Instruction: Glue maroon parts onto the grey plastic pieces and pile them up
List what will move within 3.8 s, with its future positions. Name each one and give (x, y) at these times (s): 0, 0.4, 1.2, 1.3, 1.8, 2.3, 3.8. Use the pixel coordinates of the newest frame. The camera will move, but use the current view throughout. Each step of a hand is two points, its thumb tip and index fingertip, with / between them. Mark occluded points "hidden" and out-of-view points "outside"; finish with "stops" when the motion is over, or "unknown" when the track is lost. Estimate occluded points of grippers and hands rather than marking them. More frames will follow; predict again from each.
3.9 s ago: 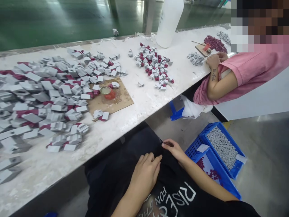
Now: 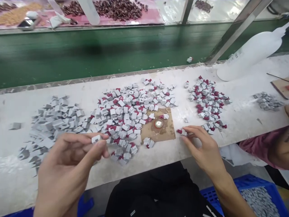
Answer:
maroon and grey part: (182, 131) (183, 135) (182, 142) (181, 144) (178, 140) (163, 126) hidden
grey plastic block: (96, 139) (139, 142) (152, 137) (151, 137) (146, 136) (149, 128) hidden
left hand: (111, 138)/(96, 143) (139, 144)/(137, 140) (155, 138)/(150, 135) (154, 137)/(150, 135) (150, 136)/(148, 134) (153, 130)/(150, 128) (137, 94)/(139, 96)
right hand: (184, 135)/(181, 129) (184, 137)/(184, 136) (186, 143)/(186, 144) (187, 145)/(186, 148) (183, 141)/(179, 140) (167, 128)/(160, 127) (172, 86)/(166, 81)

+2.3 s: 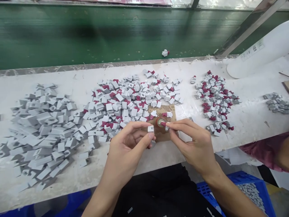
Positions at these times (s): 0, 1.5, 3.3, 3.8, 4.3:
maroon and grey part: (165, 53) (165, 53) (185, 130) (187, 129) (172, 127)
grey plastic block: hidden hidden (44, 122) (102, 172) (106, 165)
left hand: (156, 131)/(152, 128) (138, 87)/(140, 90) (55, 125)/(48, 121) (109, 172)/(105, 167) (108, 169)/(101, 160)
right hand: (172, 129)/(164, 127) (179, 80)/(172, 74) (188, 132)/(184, 129) (188, 129)/(184, 125) (174, 128)/(170, 122)

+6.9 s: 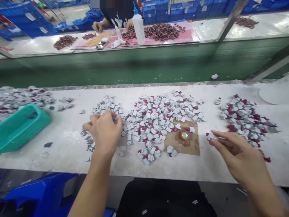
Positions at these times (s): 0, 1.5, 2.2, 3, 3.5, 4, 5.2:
maroon and grey part: (210, 136) (199, 136) (199, 144) hidden hidden hidden hidden
grey plastic block: hidden (169, 141) (189, 142) hidden hidden hidden hidden
maroon and grey part: (215, 77) (215, 77) (215, 77) (205, 104) (199, 121) (208, 138) (197, 131)
grey plastic block: hidden hidden hidden hidden hidden (149, 133) (185, 131)
left hand: (118, 117)/(118, 119) (173, 145)/(172, 140) (196, 145)/(198, 141) (166, 106)/(165, 105) (114, 119)/(112, 118) (153, 134)/(144, 131) (189, 134)/(187, 131)
right hand: (211, 139)/(209, 133) (199, 139)/(199, 132) (197, 145)/(194, 137) (171, 77)/(167, 75) (200, 122)/(201, 119) (209, 139)/(207, 135) (200, 135)/(197, 128)

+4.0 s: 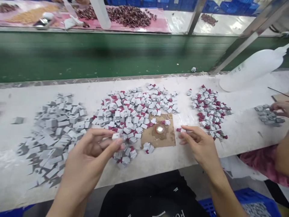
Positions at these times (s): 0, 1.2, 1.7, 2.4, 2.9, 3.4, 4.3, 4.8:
maroon and grey part: (181, 130) (168, 126) (166, 133) hidden hidden hidden hidden hidden
grey plastic block: (116, 137) (157, 128) (160, 131) hidden hidden hidden hidden hidden
maroon and grey part: (194, 69) (194, 69) (194, 69) (180, 101) (172, 121) (179, 139) (162, 133) (165, 132)
grey plastic block: hidden hidden hidden hidden hidden (80, 125) (130, 142) (154, 131)
left hand: (121, 138)/(111, 136) (161, 130)/(159, 128) (165, 132)/(165, 131) (130, 103)/(131, 104) (68, 130)/(69, 126) (80, 121)/(82, 123) (134, 139)/(130, 139) (158, 132)/(158, 129)
right hand: (181, 131)/(180, 127) (171, 130)/(168, 123) (168, 134)/(163, 128) (162, 71)/(157, 67) (172, 123)/(172, 118) (180, 142)/(179, 138) (167, 135)/(162, 131) (167, 133)/(164, 127)

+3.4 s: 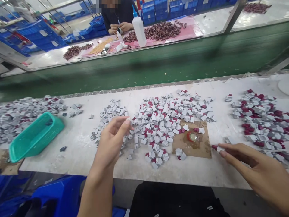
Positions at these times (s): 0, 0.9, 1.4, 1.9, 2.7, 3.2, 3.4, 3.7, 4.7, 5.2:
maroon and grey part: (218, 148) (199, 138) (205, 137) (206, 141) hidden hidden hidden hidden hidden hidden
grey plastic block: (130, 121) (168, 141) (191, 135) (196, 139) hidden hidden hidden hidden hidden hidden
maroon and grey part: hidden hidden hidden hidden hidden hidden (210, 114) (214, 135) (201, 136) (206, 136)
grey plastic block: hidden hidden hidden hidden hidden hidden hidden hidden (181, 140) (194, 134)
left hand: (131, 118)/(130, 120) (172, 139)/(167, 138) (196, 136)/(194, 133) (202, 140)/(202, 138) (160, 104)/(155, 101) (124, 137)/(121, 131) (124, 134)/(122, 131) (125, 130)/(124, 132) (187, 144)/(184, 139) (201, 137)/(199, 133)
right hand: (218, 152)/(216, 146) (204, 141)/(198, 136) (206, 139)/(204, 132) (206, 143)/(200, 137) (230, 74)/(226, 69) unknown

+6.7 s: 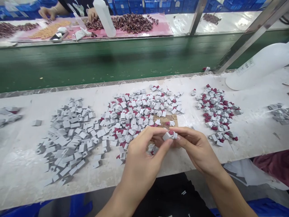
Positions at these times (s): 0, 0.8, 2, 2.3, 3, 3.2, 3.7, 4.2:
maroon and grey part: (207, 69) (195, 70) (184, 135) (181, 140) (170, 137) (171, 138) (169, 134) (170, 133)
grey plastic block: hidden hidden hidden (99, 166) (110, 174) (113, 167) (111, 177) (117, 171)
left hand: (169, 137)/(170, 133) (116, 118)/(117, 120) (87, 136)/(85, 137) (105, 165)/(109, 159) (112, 175)/(110, 172) (113, 173)/(112, 167) (114, 176)/(109, 173) (120, 174)/(113, 167)
right hand: (174, 135)/(170, 129) (193, 66)/(193, 70) (189, 138)/(187, 133) (189, 142)/(186, 138) (179, 139)/(177, 132) (179, 139)/(176, 132) (175, 137)/(171, 131) (175, 135)/(168, 132)

